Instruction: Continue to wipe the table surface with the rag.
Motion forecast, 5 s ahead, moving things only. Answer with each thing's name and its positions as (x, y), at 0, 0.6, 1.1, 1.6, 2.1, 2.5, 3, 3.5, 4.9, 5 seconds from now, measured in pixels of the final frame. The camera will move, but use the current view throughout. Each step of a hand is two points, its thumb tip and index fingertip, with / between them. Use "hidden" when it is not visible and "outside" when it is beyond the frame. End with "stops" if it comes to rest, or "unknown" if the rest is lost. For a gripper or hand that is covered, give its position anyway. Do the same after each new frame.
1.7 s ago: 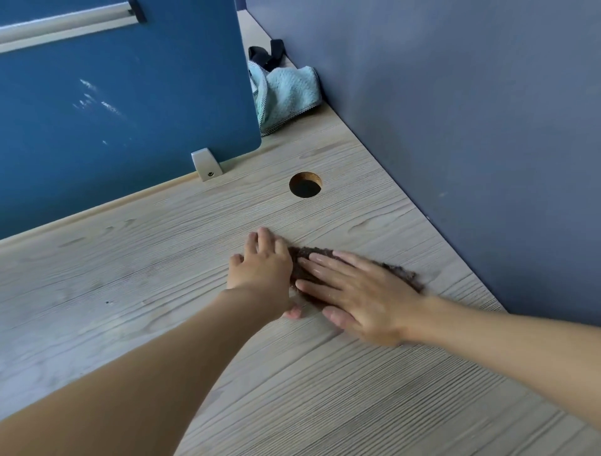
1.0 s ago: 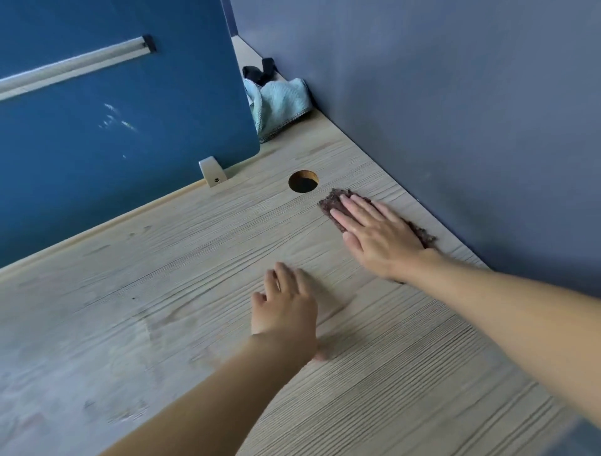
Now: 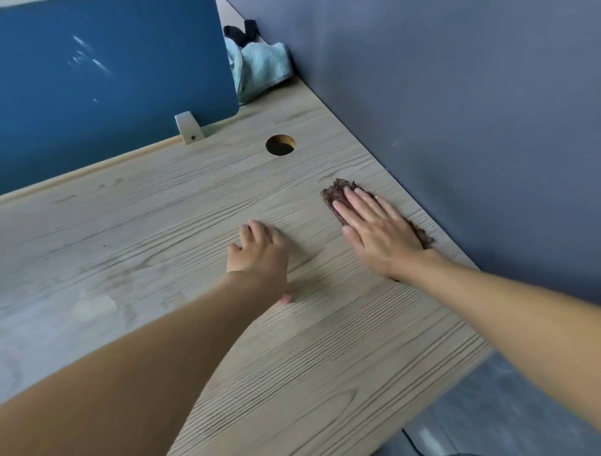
brown rag: (374, 224) (390, 284) (410, 312) (418, 308) (384, 367) (333, 342) (314, 323) (298, 286) (308, 290) (269, 261)
left hand: (286, 301)/(266, 228) (305, 372)/(286, 273) (297, 369)/(289, 274) (302, 373)/(287, 274) (416, 349)/(354, 312) (342, 305)/(304, 270) (323, 292)/(287, 258) (312, 261)/(274, 236) (335, 280)/(318, 241) (290, 242)/(264, 209)
right hand: (349, 223)/(342, 196) (353, 299)/(345, 257) (370, 330)/(359, 282) (374, 320)/(371, 274) (415, 281)/(400, 249) (415, 281)/(401, 249) (377, 270)/(364, 243) (378, 270)/(363, 242) (362, 251)/(361, 240) (338, 227)/(331, 207)

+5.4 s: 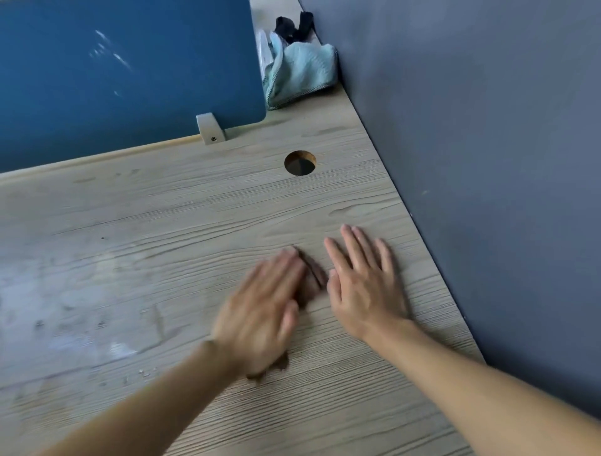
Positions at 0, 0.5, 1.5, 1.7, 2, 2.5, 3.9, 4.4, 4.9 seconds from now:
brown rag: (277, 308) (280, 287) (267, 251) (242, 193) (269, 229) (264, 208) (210, 182) (224, 202) (237, 218)
left hand: (295, 301)/(296, 257) (295, 302)/(312, 264) (284, 260)/(293, 226) (255, 183)/(249, 156) (281, 236)/(294, 205) (279, 202)/(287, 173) (226, 169)/(214, 143) (242, 195)/(239, 168) (255, 215)/(251, 183)
right hand: (333, 271)/(332, 240) (333, 274)/(332, 242) (320, 223)/(321, 199) (321, 224)/(321, 199) (321, 225)/(321, 200) (307, 200)/(314, 197) (289, 200)/(299, 179) stops

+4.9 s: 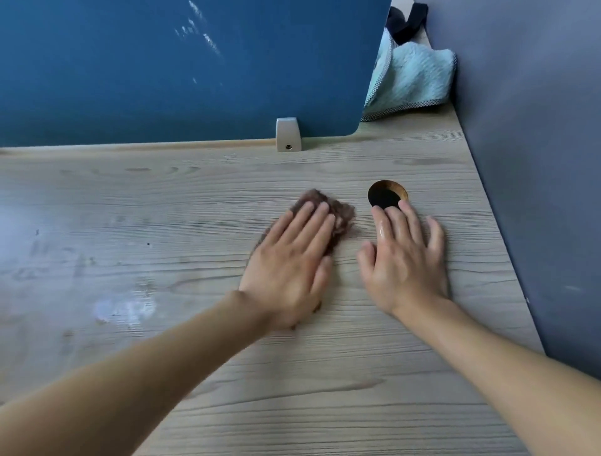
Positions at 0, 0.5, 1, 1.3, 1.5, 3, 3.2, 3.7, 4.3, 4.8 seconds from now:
brown rag: (302, 254) (314, 281) (317, 309) (278, 240) (328, 339) (344, 405) (282, 297) (297, 342) outside outside
left hand: (326, 256)/(327, 213) (343, 288)/(344, 241) (345, 319)/(349, 268) (297, 237)/(285, 199) (355, 356)/(362, 303) (365, 435)/(386, 377) (303, 293)/(294, 246) (324, 340)/(308, 287) outside/(381, 440) outside
right hand: (368, 241)/(379, 211) (374, 238)/(379, 210) (401, 310)/(394, 267) (403, 311)/(395, 267) (403, 312)/(393, 269) (415, 383)/(402, 324) (410, 374)/(403, 321) (411, 375)/(401, 319) stops

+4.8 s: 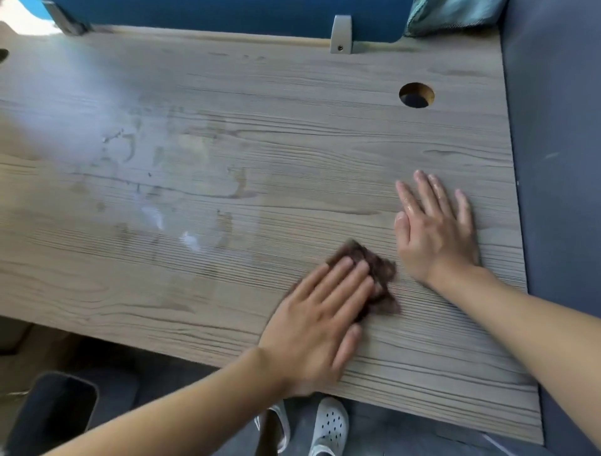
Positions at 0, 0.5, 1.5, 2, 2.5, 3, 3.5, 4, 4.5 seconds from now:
brown rag: (333, 306) (307, 322) (261, 272) (257, 247) (251, 198) (247, 155) (247, 132) (250, 106) (261, 90)
left hand: (357, 323)/(364, 273) (323, 351)/(338, 299) (271, 277)/(290, 238) (267, 248)/(282, 210) (263, 196)/(277, 166) (259, 151)/(270, 125) (259, 123)/(264, 98) (260, 95)/(258, 75) (273, 79)/(274, 60)
right hand: (402, 213)/(403, 182) (349, 226)/(356, 210) (328, 218)/(331, 188) (323, 203)/(335, 194) (320, 176)/(329, 155) (320, 175)/(329, 153) (328, 132)/(336, 120) (328, 138)/(339, 120) (325, 109)/(335, 112)

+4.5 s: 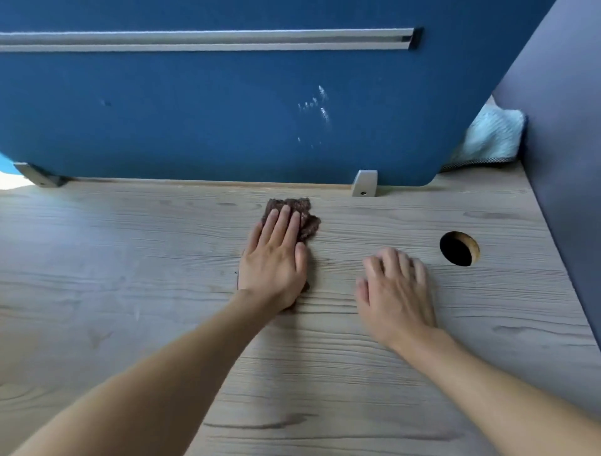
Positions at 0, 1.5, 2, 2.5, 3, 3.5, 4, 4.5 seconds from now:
brown rag: (282, 250) (270, 235) (254, 237) (252, 251) (245, 261) (234, 251) (225, 263) (226, 299)
left hand: (297, 243)/(291, 212) (288, 231)/(286, 202) (270, 235)/(267, 204) (266, 250)/(266, 216) (259, 257)/(259, 222) (250, 245)/(248, 212) (242, 257)/(239, 224) (244, 294)/(239, 256)
right hand: (364, 280)/(371, 271) (351, 263)/(361, 239) (304, 286)/(312, 253) (302, 286)/(311, 253) (303, 286)/(311, 252) stops

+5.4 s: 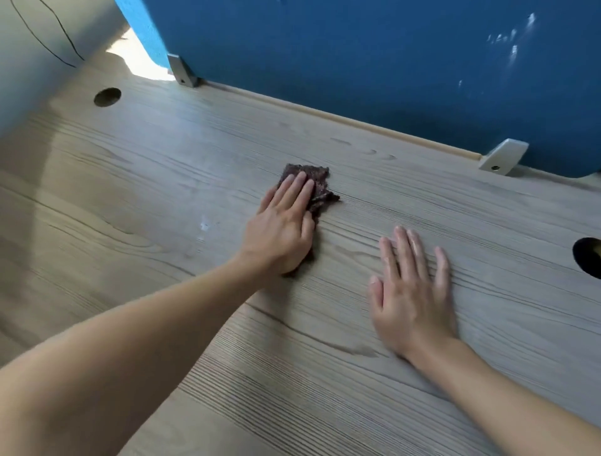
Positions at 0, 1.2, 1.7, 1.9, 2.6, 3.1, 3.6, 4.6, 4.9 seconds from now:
brown rag: (294, 218) (268, 395) (242, 390) (225, 407) (232, 388) (247, 326) (247, 314) (240, 312) (212, 319)
left hand: (305, 214)/(305, 181) (285, 411)/(295, 353) (263, 407)/(264, 347) (192, 366)/(182, 315) (23, 346)/outside (27, 348)/(1, 367) (26, 351)/outside (94, 277)/(108, 267) (146, 253)/(166, 220)
right hand: (377, 276)/(392, 240) (341, 347)/(351, 302) (341, 346)/(351, 297) (321, 358)/(337, 319) (196, 363)/(234, 314) (199, 314)/(226, 268) (209, 297)/(242, 258) (206, 287)/(238, 259) (180, 309)/(193, 272)

